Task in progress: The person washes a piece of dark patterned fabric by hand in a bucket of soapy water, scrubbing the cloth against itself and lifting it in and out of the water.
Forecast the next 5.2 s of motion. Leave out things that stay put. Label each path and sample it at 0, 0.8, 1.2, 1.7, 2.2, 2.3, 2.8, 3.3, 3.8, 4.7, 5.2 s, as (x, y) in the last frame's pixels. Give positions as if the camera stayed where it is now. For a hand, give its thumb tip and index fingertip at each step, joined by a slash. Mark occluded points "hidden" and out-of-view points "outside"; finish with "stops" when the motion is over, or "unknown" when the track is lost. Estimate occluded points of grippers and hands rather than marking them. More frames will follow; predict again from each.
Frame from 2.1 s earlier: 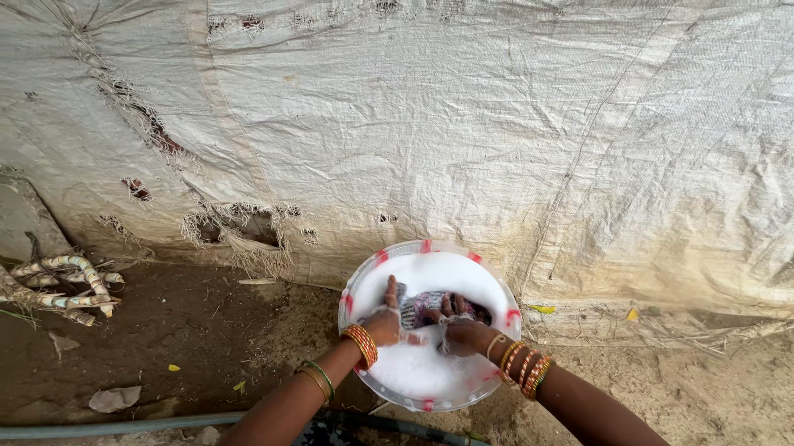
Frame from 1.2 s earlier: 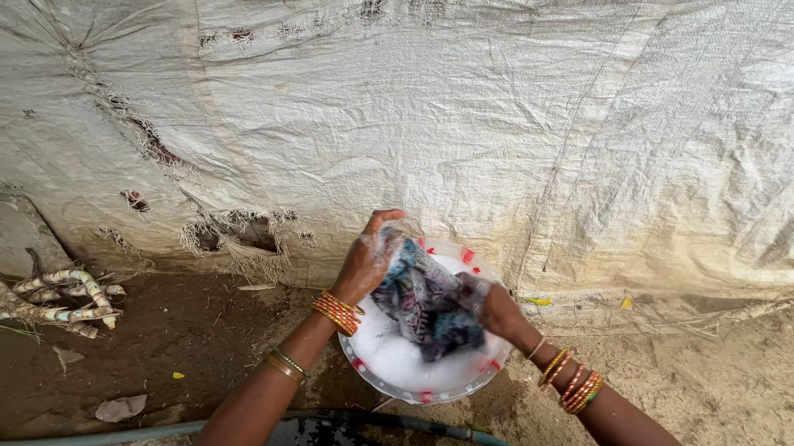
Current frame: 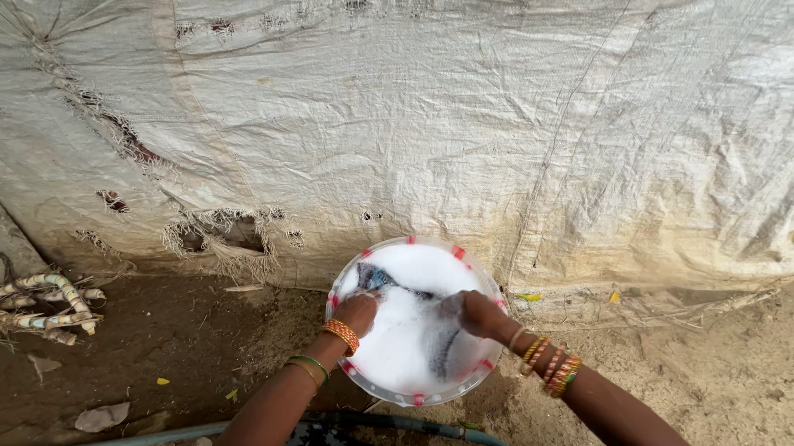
dark patterned cloth: (422, 310) (455, 291) (431, 305) (420, 309) (411, 312) (424, 313) (409, 287) (370, 286) (440, 323) (427, 316) (421, 314)
left hand: (372, 310)/(372, 307) (407, 327)/(398, 284) (389, 316)/(397, 299) (387, 352)/(389, 343) (370, 305)/(382, 293) (356, 314)/(366, 305) (344, 271)/(349, 247) (366, 348)/(370, 340) (343, 306)/(342, 309) (355, 342)/(354, 339) (377, 342)/(370, 343)
right hand: (461, 310)/(440, 312) (467, 251)/(461, 235) (459, 293)/(455, 267) (454, 341)/(458, 343) (468, 315)/(456, 305) (465, 304)/(448, 285) (470, 283)/(468, 272) (437, 346)/(441, 347) (464, 313)/(445, 299) (473, 309)/(467, 293) (468, 294)/(465, 282)

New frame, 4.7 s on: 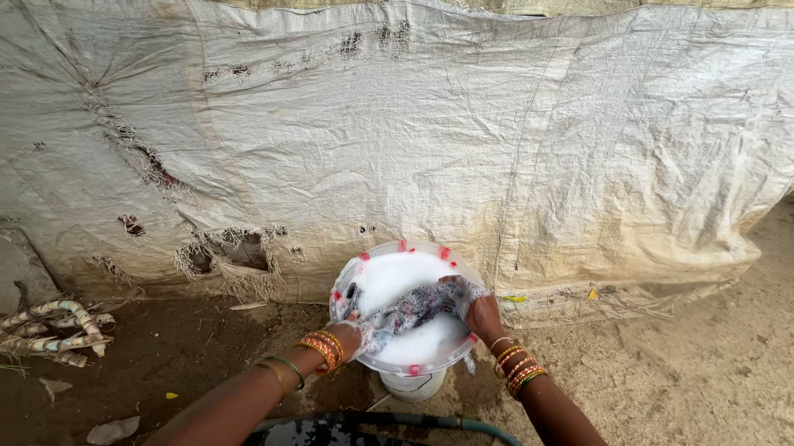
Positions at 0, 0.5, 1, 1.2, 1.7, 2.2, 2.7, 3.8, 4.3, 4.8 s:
dark patterned cloth: (416, 310) (411, 308) (414, 314) (432, 322) (408, 313) (421, 312) hidden (450, 294) (408, 294) (409, 290)
left hand: (352, 340)/(351, 339) (372, 335)/(366, 339) (383, 344)/(385, 343) (394, 348)/(398, 344) (364, 312)/(363, 313) (384, 351)/(382, 350) (385, 345)/(383, 345) (374, 352)/(379, 347) (356, 298)/(353, 304) (369, 288)/(368, 290)
right hand: (455, 297)/(449, 283) (451, 288)/(448, 278) (442, 324)/(436, 307) (445, 337)/(447, 339) (447, 320)/(452, 323) (439, 325)/(428, 321) (438, 337)/(441, 341) (424, 328)/(427, 330) (444, 274)/(453, 273) (437, 280)/(440, 264)

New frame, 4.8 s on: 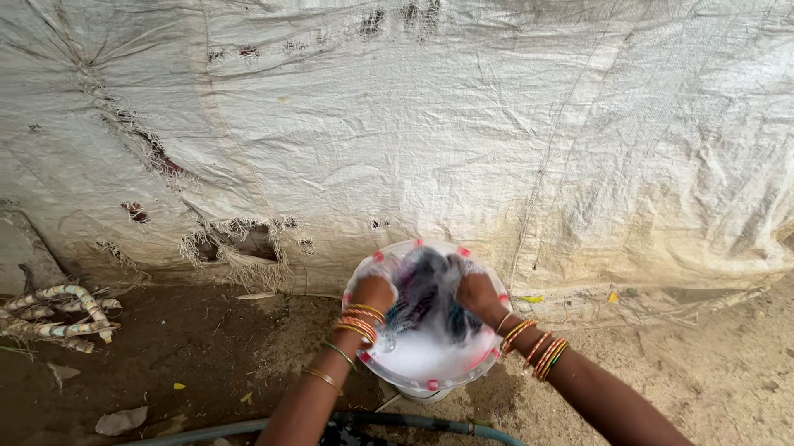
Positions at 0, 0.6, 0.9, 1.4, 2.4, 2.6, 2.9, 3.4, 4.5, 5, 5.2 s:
dark patterned cloth: (427, 295) (425, 289) (424, 286) (423, 281) (416, 294) (408, 294) (409, 262) (413, 156) (424, 310) (445, 341) (450, 327)
left hand: (385, 292)/(383, 293) (401, 343)/(407, 339) (395, 303)/(392, 307) (370, 302)/(367, 306) (373, 293)/(373, 291) (371, 280)/(375, 271) (371, 203)/(364, 197) (332, 46)/(331, 47) (402, 349)/(406, 337) (402, 340)/(401, 322) (401, 332)/(398, 314)
right hand: (457, 284)/(461, 267) (434, 341)/(438, 342) (444, 318)/(449, 321) (456, 263)/(460, 241) (465, 325)/(463, 306) (456, 322)/(445, 300) (471, 261)/(459, 248) (529, 56)/(528, 51) (442, 357)/(446, 359) (460, 350)/(457, 344) (475, 327)/(471, 318)

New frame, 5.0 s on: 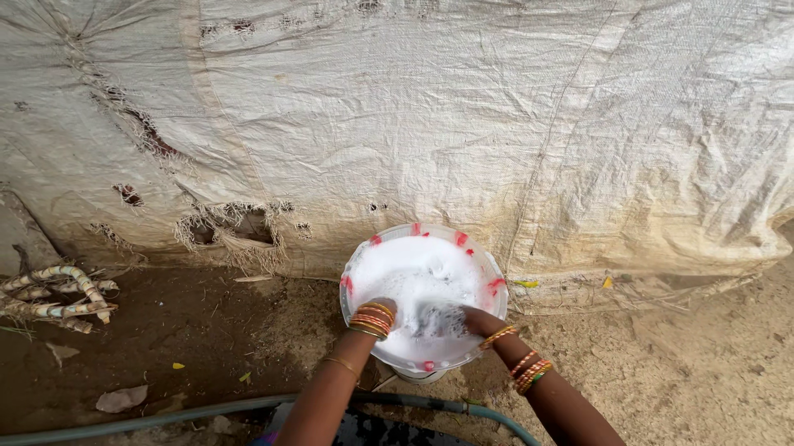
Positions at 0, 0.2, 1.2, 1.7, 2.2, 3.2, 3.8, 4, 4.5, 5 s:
dark patterned cloth: (439, 320) (444, 306) (437, 303) (429, 308) (428, 309) (422, 318) stops
left hand: (397, 318)/(396, 301) (396, 310)/(393, 293) (424, 303)/(427, 292) (410, 303)/(412, 289) (414, 303)/(416, 292) (417, 309)/(415, 291) (413, 306)/(415, 301) (415, 306)/(417, 301) (416, 307)/(420, 300) (413, 299)/(414, 295)
right hand: (453, 328)/(450, 323) (469, 305)/(465, 297) (446, 288)/(437, 284) (440, 286)/(430, 286) (434, 295)/(437, 272) (430, 309)/(428, 295) (430, 310)/(430, 296) (426, 311)/(426, 296) (427, 312)/(430, 294) (436, 297)/(438, 296)

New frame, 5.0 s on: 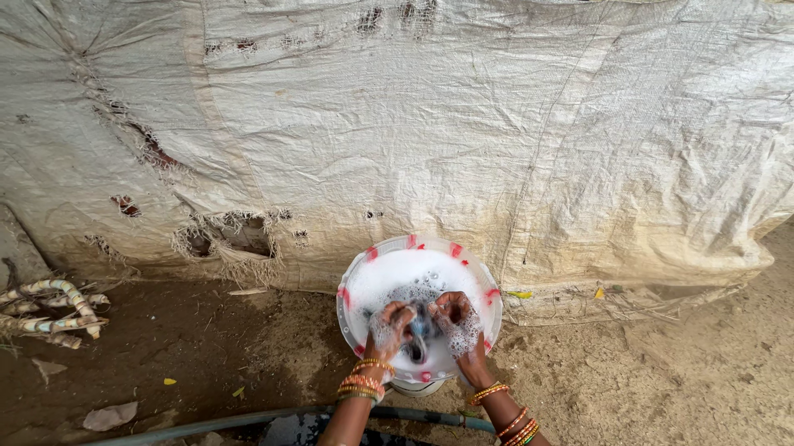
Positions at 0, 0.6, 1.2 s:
dark patterned cloth: (419, 328) (437, 265) (486, 268)
left hand: (412, 310)/(412, 307) (428, 216)/(419, 194) (356, 235)/(344, 227)
right hand: (435, 307)/(436, 307) (417, 318)/(418, 290) (532, 204)/(520, 197)

